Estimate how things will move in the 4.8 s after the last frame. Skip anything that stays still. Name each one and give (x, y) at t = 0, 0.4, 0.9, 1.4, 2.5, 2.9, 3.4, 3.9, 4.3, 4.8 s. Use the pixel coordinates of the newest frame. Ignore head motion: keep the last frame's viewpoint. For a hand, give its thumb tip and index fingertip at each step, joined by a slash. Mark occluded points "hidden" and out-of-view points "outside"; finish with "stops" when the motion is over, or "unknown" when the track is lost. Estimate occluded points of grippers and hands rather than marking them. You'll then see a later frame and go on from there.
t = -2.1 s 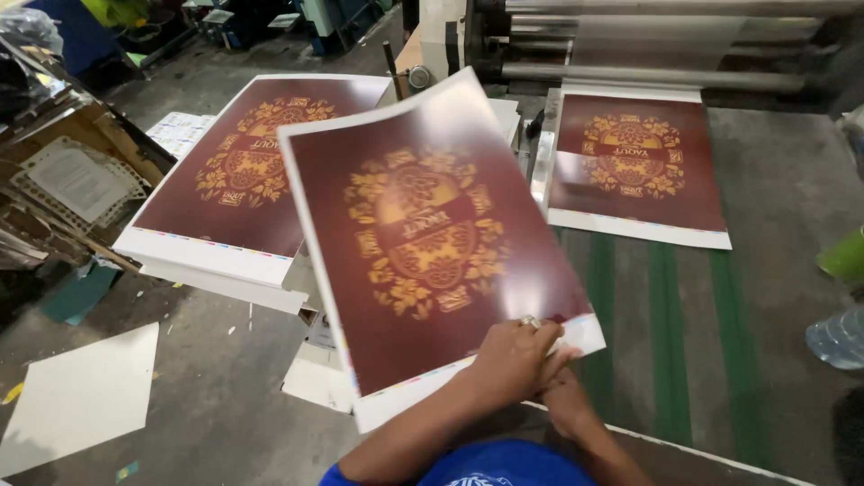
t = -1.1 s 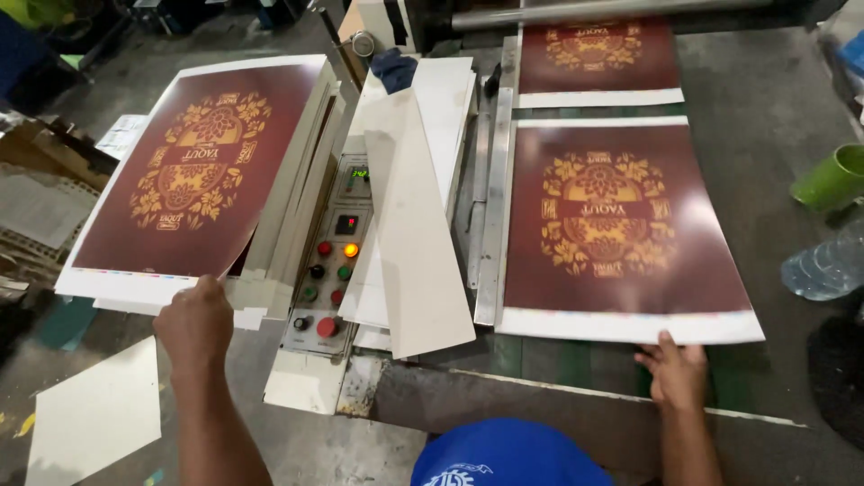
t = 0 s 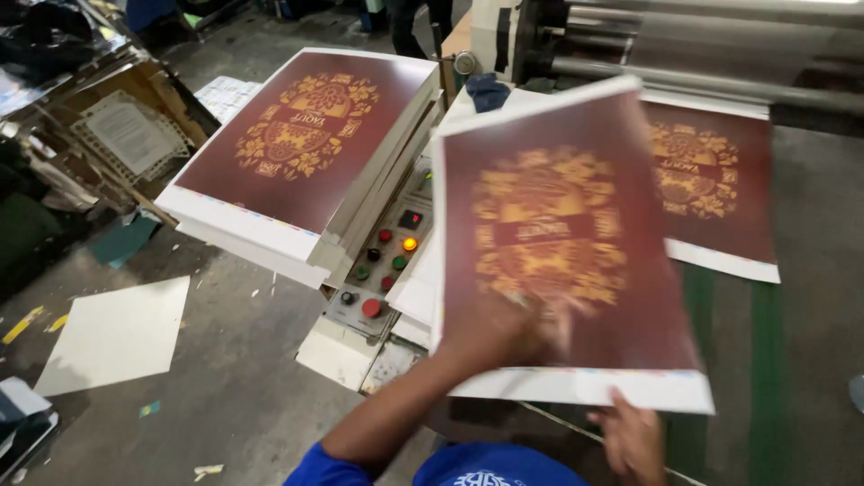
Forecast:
maroon and gold printed sheet: (547, 232) (711, 324) (703, 298) (733, 135) (733, 135) (733, 135) (733, 135) hidden hidden hidden
maroon and gold printed sheet: (308, 124) (308, 124) (402, 128) (473, 200) (688, 325) (699, 290) (760, 145) stops
maroon and gold printed sheet: hidden hidden hidden (306, 127) (343, 113) (373, 136) (498, 213) (592, 274) (712, 330) (737, 315)
maroon and gold printed sheet: hidden hidden hidden hidden hidden (381, 122) (381, 122) (381, 122) (381, 122) (454, 117)
left hand: (541, 336)/(536, 306) (335, 240)/(292, 234) (307, 206)/(289, 225) (549, 323)/(541, 327) (310, 200)/(304, 204) (373, 219)/(361, 234) (548, 343)/(535, 345) (509, 327)/(506, 311) (335, 252)/(299, 246) (307, 211)/(290, 218)
right hand: (618, 392)/(614, 381) outside (728, 442)/(720, 440) (592, 389)/(591, 364) outside (737, 444)/(741, 435) (624, 413)/(627, 394) (639, 425)/(637, 417) outside outside

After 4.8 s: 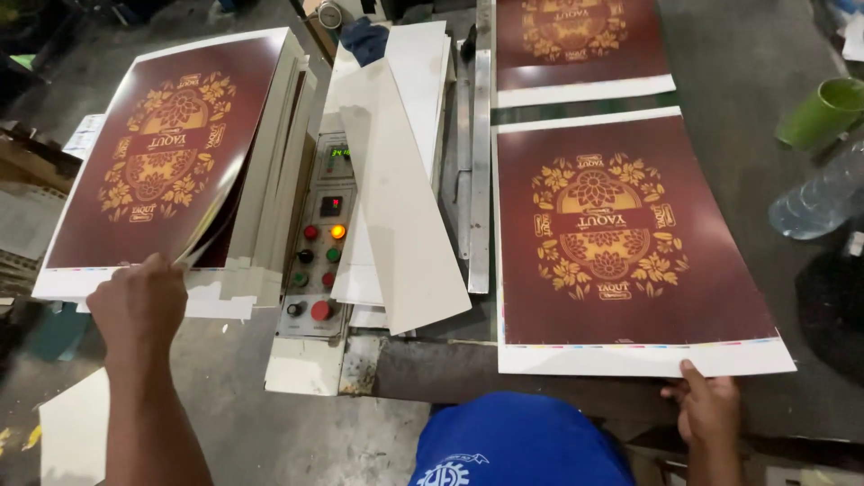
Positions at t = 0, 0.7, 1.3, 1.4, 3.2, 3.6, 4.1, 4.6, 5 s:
maroon and gold printed sheet: (603, 227) (591, 126) (591, 126) (591, 126) hidden hidden hidden hidden hidden
maroon and gold printed sheet: (165, 151) (130, 152) (309, 211) (339, 193) (553, 12) stops
maroon and gold printed sheet: hidden hidden (91, 206) (91, 206) (43, 218) (39, 221) (138, 279) (582, 203) (568, 127)
maroon and gold printed sheet: hidden hidden hidden hidden hidden (251, 228) (135, 216) (189, 202) (186, 199)
left hand: (177, 264)/(162, 279) (171, 255)/(153, 277) (517, 289)/(494, 276) (533, 289)/(513, 286) (226, 244)/(207, 258) (162, 221)/(164, 222) (511, 323)/(492, 299) (272, 312)/(261, 278) (283, 323)/(272, 303)
right hand: (686, 360)/(692, 350) (674, 308)/(697, 295) (477, 344)/(464, 302) (489, 321)/(483, 308) unknown

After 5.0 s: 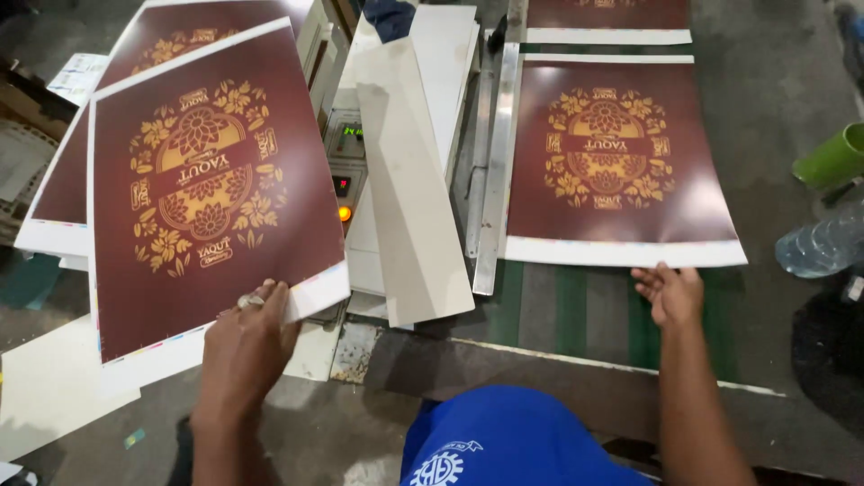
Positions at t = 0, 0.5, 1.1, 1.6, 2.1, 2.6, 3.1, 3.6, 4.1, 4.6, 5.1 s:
maroon and gold printed sheet: (607, 149) (612, 74) (612, 74) (612, 74) hidden hidden hidden hidden hidden hidden hidden
maroon and gold printed sheet: (205, 175) (181, 200) (405, 114) (614, 197) (602, 156) (577, 61) (577, 61) (577, 61) (577, 61) hidden hidden
maroon and gold printed sheet: hidden hidden (213, 201) (250, 142) (231, 164) (312, 169) (584, 227) (616, 224) (608, 164) (525, 158) (525, 158)
maroon and gold printed sheet: (169, 43) (169, 43) (169, 43) (169, 43) (169, 43) (169, 43) (169, 43) (180, 112) (175, 128) (383, 168) (479, 176)
left hand: (287, 311)/(278, 290) (256, 295)/(242, 303) (497, 335)/(496, 303) (312, 302)/(297, 261) (266, 286)/(265, 276) (473, 308)/(472, 285) (256, 232)/(201, 216) (192, 245)/(184, 258) (218, 245)/(212, 262) (529, 307)/(519, 298) (248, 264)/(209, 267)
right hand: (660, 262)/(659, 255) (624, 283)/(622, 267) (527, 304)/(516, 286) (698, 332)/(705, 321) (676, 249)/(676, 244) (527, 290)/(524, 260) (647, 340)/(649, 323) (676, 369)/(684, 359) (649, 276)/(645, 270) (500, 319)/(501, 286) unknown

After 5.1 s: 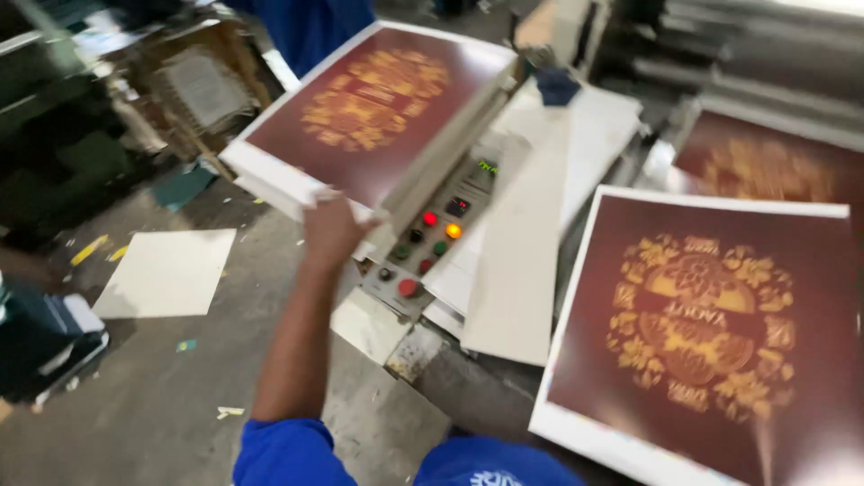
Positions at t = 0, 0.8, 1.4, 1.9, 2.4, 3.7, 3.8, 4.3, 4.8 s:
maroon and gold printed sheet: (632, 223) (770, 279) (816, 139) (816, 139) (816, 139) hidden hidden hidden hidden
maroon and gold printed sheet: (375, 101) (480, 68) (561, 218) (684, 272) (757, 338) (851, 171) (851, 171) (851, 171) hidden
maroon and gold printed sheet: hidden (389, 55) (389, 55) (389, 55) (403, 71) (536, 207) (559, 216) (733, 333) (742, 309)
maroon and gold printed sheet: hidden hidden hidden hidden hidden (380, 67) (380, 67) (380, 67) (406, 80)
left hand: (381, 218)/(350, 209) (338, 157)/(329, 175) (661, 364)/(644, 360) (405, 184)/(375, 166) (336, 159)/(320, 173) (655, 362)/(639, 347) (629, 344)/(627, 320) (383, 209)/(346, 197) (316, 165)/(308, 179)

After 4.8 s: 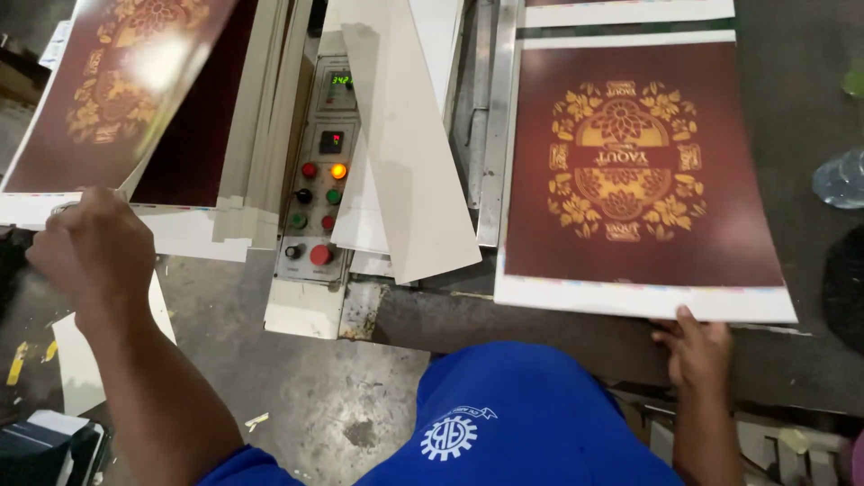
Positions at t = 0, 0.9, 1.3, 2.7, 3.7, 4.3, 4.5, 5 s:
maroon and gold printed sheet: (621, 162) (625, 56) (625, 56) hidden hidden hidden hidden hidden
maroon and gold printed sheet: (128, 70) (391, 168) (603, 145) outside outside outside outside hidden
maroon and gold printed sheet: (200, 128) (200, 128) (200, 128) (134, 65) (546, 140) (621, 166) (640, 138) outside
maroon and gold printed sheet: hidden hidden hidden hidden (111, 68) (152, 67) (154, 64) (249, 191)
left hand: (112, 210)/(115, 229) (559, 279)/(548, 260) (446, 210)/(424, 191) (196, 209)/(184, 222) (277, 182)/(246, 168) (175, 203)/(163, 223) (144, 194)/(136, 218) (473, 251)/(459, 260)
right hand: (684, 308)/(692, 296) (537, 299)/(532, 286) (686, 309)/(694, 304) (681, 270)/(686, 252) (640, 286)/(641, 272) (689, 306)/(693, 294) (693, 268)/(691, 261) (545, 284)/(541, 259)

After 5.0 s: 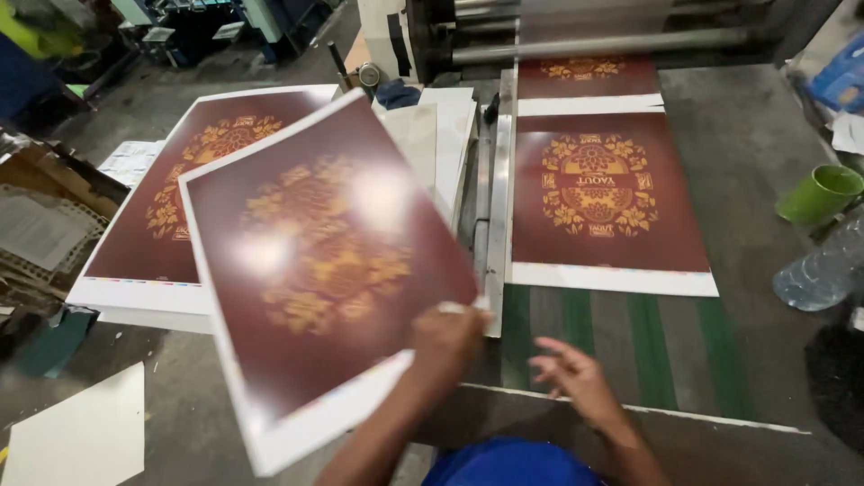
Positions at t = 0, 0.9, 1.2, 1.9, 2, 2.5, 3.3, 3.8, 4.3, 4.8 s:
maroon and gold printed sheet: (328, 246) (603, 279) (617, 271) (580, 202) (580, 202) (580, 202) (580, 202) (580, 202) (580, 202) hidden
maroon and gold printed sheet: (175, 169) (175, 169) (239, 175) (290, 234) (337, 249) (524, 246) (619, 263) (593, 205) stops
maroon and gold printed sheet: hidden hidden hidden (145, 200) (145, 200) (145, 200) (269, 177) (342, 219) (433, 239) (587, 263)
left hand: (485, 320)/(472, 327) (265, 300)/(233, 306) (226, 282)/(216, 297) (430, 311)/(425, 319) (510, 322)/(501, 325) (336, 267)/(331, 275) (201, 271)/(195, 293) (361, 324)/(357, 330) (559, 346)/(553, 338) (278, 286)/(232, 281)
right hand: (550, 364)/(545, 342) (730, 428)/(737, 410) (728, 425)/(737, 412) (605, 361)/(607, 348) (559, 366)/(556, 347) (639, 383)/(643, 366) (715, 442)/(722, 429) (702, 374)/(699, 364) (529, 401)/(523, 386) (668, 403)/(669, 397)

